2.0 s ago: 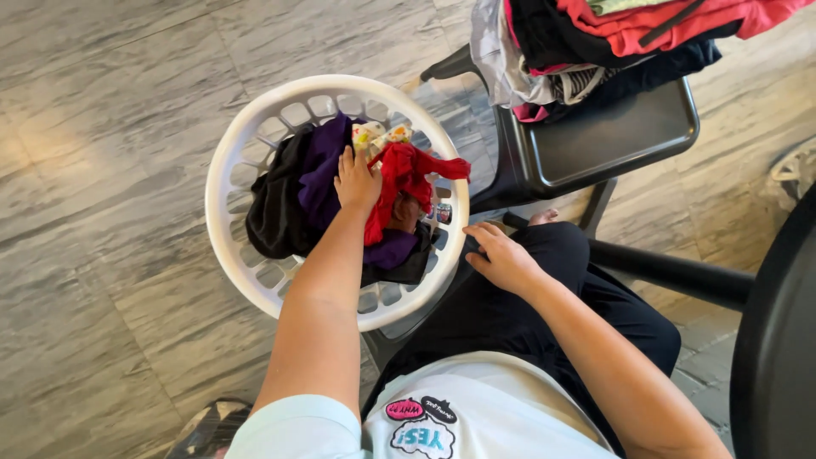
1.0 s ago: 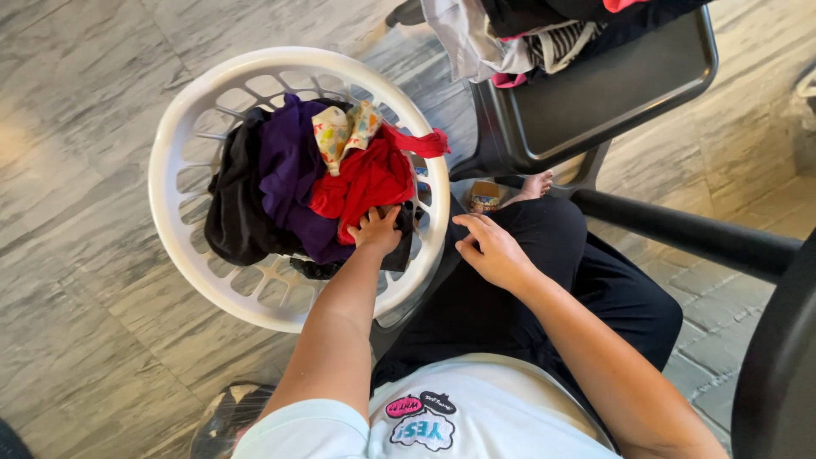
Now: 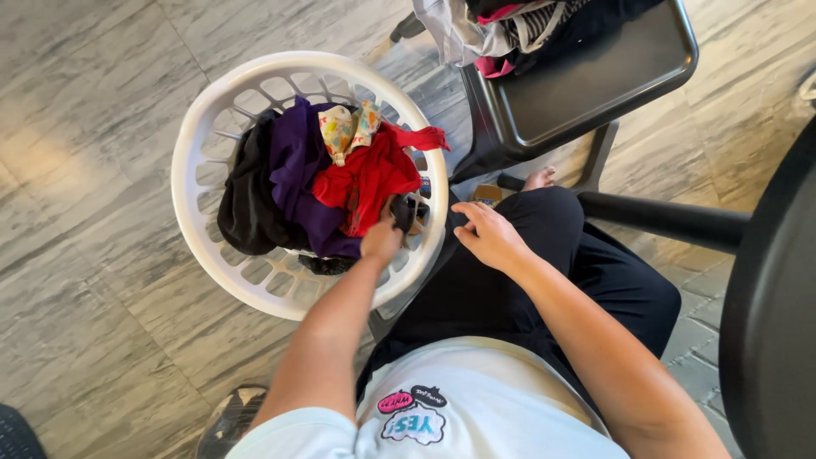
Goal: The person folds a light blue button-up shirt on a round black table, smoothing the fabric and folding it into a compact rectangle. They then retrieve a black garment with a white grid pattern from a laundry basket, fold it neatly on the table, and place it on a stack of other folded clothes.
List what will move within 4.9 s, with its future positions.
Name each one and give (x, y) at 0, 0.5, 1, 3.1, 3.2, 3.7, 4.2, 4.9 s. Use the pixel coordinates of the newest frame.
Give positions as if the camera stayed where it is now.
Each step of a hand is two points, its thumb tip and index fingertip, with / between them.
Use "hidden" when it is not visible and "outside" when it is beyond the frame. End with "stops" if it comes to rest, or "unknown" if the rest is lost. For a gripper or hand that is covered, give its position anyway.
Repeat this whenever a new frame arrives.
black skirt with white grid pattern: (403, 214) (358, 228) (322, 255) outside outside outside outside outside
left hand: (398, 231)/(396, 227) (288, 199)/(288, 180) (266, 367)/(149, 298) unknown
right hand: (458, 232)/(452, 210) (417, 275)/(419, 230) (403, 309)/(414, 241) outside outside outside outside outside

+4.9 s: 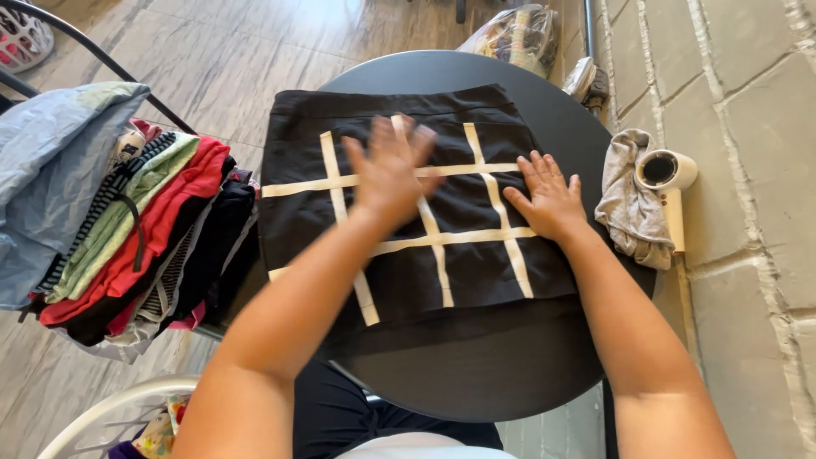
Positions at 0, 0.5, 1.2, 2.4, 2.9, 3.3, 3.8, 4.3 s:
black skirt with white grid pattern: (414, 217) (419, 205) (414, 201) (428, 242) (439, 264) (445, 267) (444, 263) (438, 265)
left hand: (430, 181)/(425, 141) (474, 313)/(486, 267) (462, 274)/(459, 225) (369, 261)/(347, 216) (413, 196)/(396, 163) (410, 195)/(396, 164) (405, 197)/(395, 166) (372, 176)/(347, 149)
right hand: (506, 190)/(519, 161) (510, 185)/(525, 158) (501, 185)/(519, 155) (489, 233)/(508, 200) (514, 276)/(526, 237) (414, 228)/(418, 188) (396, 187)/(402, 158) (481, 162)/(504, 142)

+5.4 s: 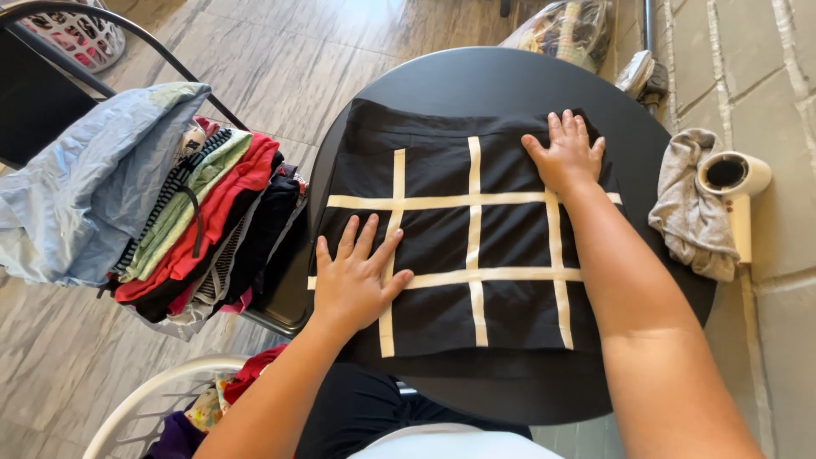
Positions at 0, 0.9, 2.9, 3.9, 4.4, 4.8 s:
black skirt with white grid pattern: (467, 236) (469, 237) (542, 48) (471, 259) (476, 250) (474, 249)
left hand: (408, 276)/(399, 234) (362, 262)/(334, 224) (256, 87)/outside (434, 195)/(424, 161) (432, 190)/(421, 157) (413, 168)/(403, 138)
right hand: (524, 136)/(551, 119) (572, 280)/(598, 245) outside (437, 203)/(447, 167) (491, 177)/(512, 144) (572, 260)/(590, 228)

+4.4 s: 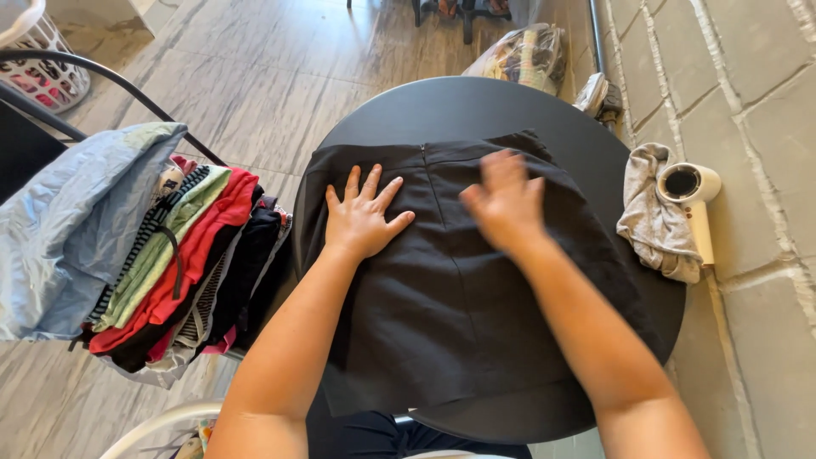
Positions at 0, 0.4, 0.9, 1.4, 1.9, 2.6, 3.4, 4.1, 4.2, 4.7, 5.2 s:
black skirt with white grid pattern: (459, 270) (457, 269) (451, 268) (474, 282) (457, 274) (471, 264) (459, 262) (466, 261) (464, 261) (465, 219) (461, 214)
left hand: (412, 215)/(399, 183) (391, 195)/(380, 167) (350, 225)/(331, 197) (364, 335)/(351, 318) (367, 157)/(358, 144) (400, 184)/(385, 162) (401, 182)/(386, 160) (400, 188)/(377, 154) (416, 211)/(393, 173) (434, 221)/(418, 189) (429, 287)/(416, 246)
right hand: (468, 199)/(485, 166) (551, 273)/(564, 241) (548, 322)/(548, 293) (564, 193)/(572, 170) (549, 199)/(556, 181) (545, 171)/(553, 153) (479, 163)/(496, 138) (535, 252)/(557, 221) (527, 261)/(547, 231) (515, 212)/(535, 186) (516, 206)/(535, 182)

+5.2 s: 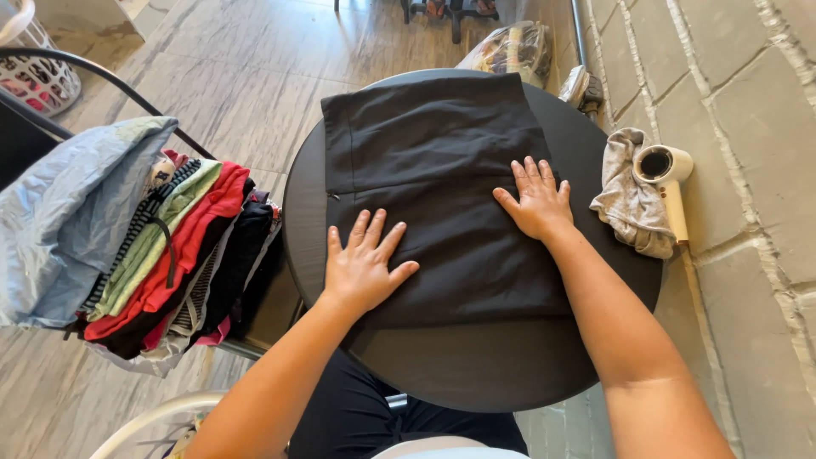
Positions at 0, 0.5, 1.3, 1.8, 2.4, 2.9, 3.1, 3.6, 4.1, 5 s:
black skirt with white grid pattern: (444, 198) (450, 194) (456, 195) (452, 195) (517, 318) (479, 277) (474, 277) (471, 273) (470, 307) (468, 320)
left hand: (414, 266)/(401, 229) (407, 267)/(392, 230) (423, 333)/(413, 294) (410, 303)/(409, 298) (409, 325)/(400, 310) (416, 225)/(408, 205) (412, 221)/(405, 206) (409, 223)/(405, 207) (396, 264)/(392, 248) (386, 269)/(384, 256)
right hand: (496, 189)/(515, 166) (399, 238)/(409, 201) (466, 277)/(473, 237) (517, 320)/(519, 280) (693, 276)/(694, 277) (570, 228)/(579, 211) (571, 225)/(578, 211) (569, 228)/(581, 216) (574, 252)/(579, 238) (531, 261)/(518, 228)

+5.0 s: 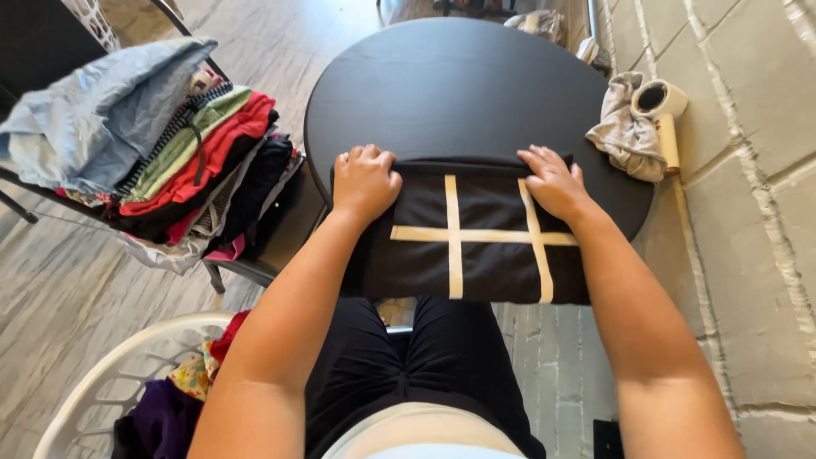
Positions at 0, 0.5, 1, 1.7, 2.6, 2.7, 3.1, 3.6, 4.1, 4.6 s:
black skirt with white grid pattern: (465, 232) (494, 157) (474, 175) (472, 175) (471, 170) (476, 179) (485, 191) (480, 192) (489, 189) (474, 197)
left hand: (393, 173)/(392, 163) (373, 70)/(391, 62) (385, 235)/(395, 215) (385, 182)/(393, 167) (384, 216)/(390, 195) (386, 228)/(390, 208) (418, 223)/(410, 203) (420, 230)/(412, 209) (431, 184)/(426, 158) (438, 189)/(424, 162)
right hand: (528, 180)/(518, 153) (656, 114)/(644, 90) (612, 243)/(595, 228) (574, 241)/(581, 220) (599, 227)/(595, 217) (605, 240)/(600, 229) (615, 187)/(609, 169) (596, 146)/(595, 135) (424, 176)/(428, 147) (477, 159)/(487, 132)

